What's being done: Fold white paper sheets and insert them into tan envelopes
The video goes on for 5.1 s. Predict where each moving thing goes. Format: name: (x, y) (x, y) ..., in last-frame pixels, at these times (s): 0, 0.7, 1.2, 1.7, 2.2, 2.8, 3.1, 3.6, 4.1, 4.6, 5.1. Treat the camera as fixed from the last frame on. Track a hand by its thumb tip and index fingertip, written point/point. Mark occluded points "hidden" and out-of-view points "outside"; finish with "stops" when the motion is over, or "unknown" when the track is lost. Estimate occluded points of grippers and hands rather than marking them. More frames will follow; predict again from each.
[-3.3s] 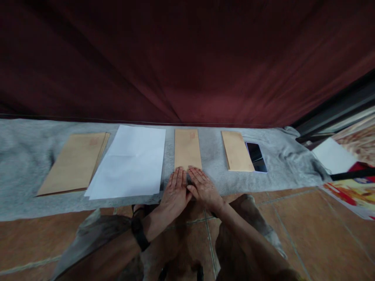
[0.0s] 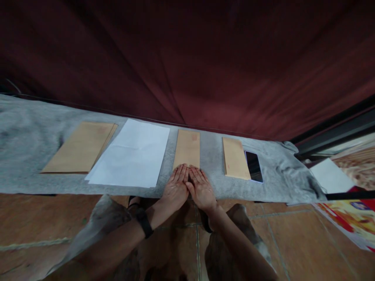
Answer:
tan envelope: (187, 150) (187, 150) (187, 149) (198, 141) (192, 149) (191, 154) stops
left hand: (185, 184)/(188, 170) (185, 181)/(179, 168) (180, 168)/(177, 155) (196, 168)/(194, 160) (197, 171)/(194, 171) (183, 172)/(182, 172) (182, 173)/(180, 171) (178, 170)/(178, 166) (198, 194)/(194, 174) (200, 204)/(189, 177) (198, 199)/(190, 177)
right hand: (187, 183)/(188, 170) (193, 183)/(195, 169) (193, 179)/(194, 167) (207, 166)/(202, 163) (196, 171)/(198, 174) (192, 179)/(188, 182) (193, 178)/(188, 170) (183, 190)/(182, 174) (187, 193)/(183, 177) (193, 190)/(191, 174) (195, 187)/(193, 174)

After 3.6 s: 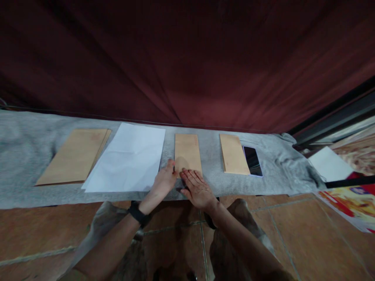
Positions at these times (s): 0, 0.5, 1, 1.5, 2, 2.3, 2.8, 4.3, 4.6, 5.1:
left hand: (176, 171)/(177, 167) (198, 194)/(193, 174) (201, 203)/(188, 177) (198, 198)/(189, 177) (200, 201)/(190, 179) (197, 197)/(191, 177) (197, 197)/(192, 177) (190, 197)/(188, 177) (191, 198)/(183, 178) (188, 196)/(182, 178)
right hand: (183, 191)/(180, 174) (187, 193)/(182, 177) (193, 189)/(189, 174) (195, 187)/(192, 173) (179, 170)/(177, 162) (175, 153)/(175, 146) (174, 155)/(174, 147) (187, 190)/(187, 173) (192, 191)/(195, 173) (184, 195)/(185, 177)

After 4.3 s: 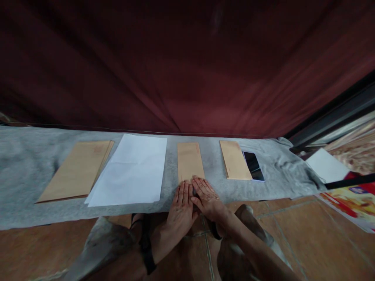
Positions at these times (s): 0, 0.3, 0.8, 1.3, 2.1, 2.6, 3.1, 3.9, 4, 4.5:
left hand: (195, 206)/(192, 185) (196, 207)/(187, 187) (192, 205)/(186, 187) (196, 207)/(191, 188) (199, 207)/(189, 187) (197, 205)/(187, 186) (194, 203)/(190, 185) (198, 200)/(187, 184) (197, 198)/(187, 184) (189, 185)/(187, 179)
right hand: (192, 199)/(191, 181) (197, 199)/(198, 181) (190, 205)/(189, 185) (194, 203)/(193, 184) (199, 196)/(194, 186) (205, 192)/(200, 185) (194, 200)/(191, 184) (206, 188)/(202, 179) (206, 186)/(202, 180) (206, 178)/(205, 176)

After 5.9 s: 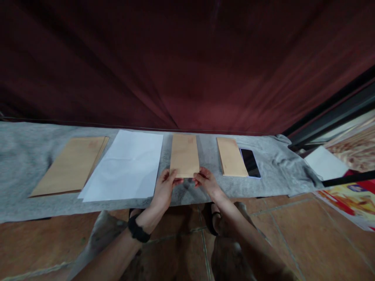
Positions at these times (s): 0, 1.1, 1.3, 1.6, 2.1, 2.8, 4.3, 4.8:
left hand: (181, 171)/(178, 173) (194, 207)/(192, 187) (194, 207)/(191, 186) (193, 206)/(188, 186) (191, 201)/(190, 187) (184, 201)/(189, 185) (188, 200)/(185, 184) (185, 200)/(185, 184)
right hand: (192, 175)/(194, 174) (193, 179)/(194, 175) (194, 179)/(194, 174) (196, 179)/(194, 174) (187, 187)/(181, 180) (190, 198)/(189, 183) (193, 195)/(193, 182) (186, 196)/(184, 183)

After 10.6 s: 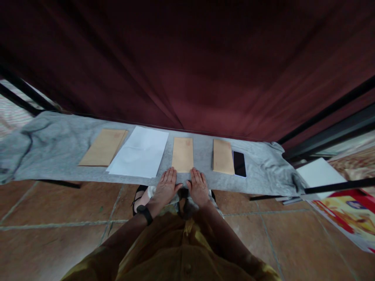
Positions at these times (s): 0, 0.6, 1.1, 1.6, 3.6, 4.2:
left hand: (180, 184)/(176, 172) (184, 185)/(185, 173) (181, 184)/(179, 172) (179, 180)/(180, 171) (181, 181)/(181, 171) (184, 176)/(188, 172)

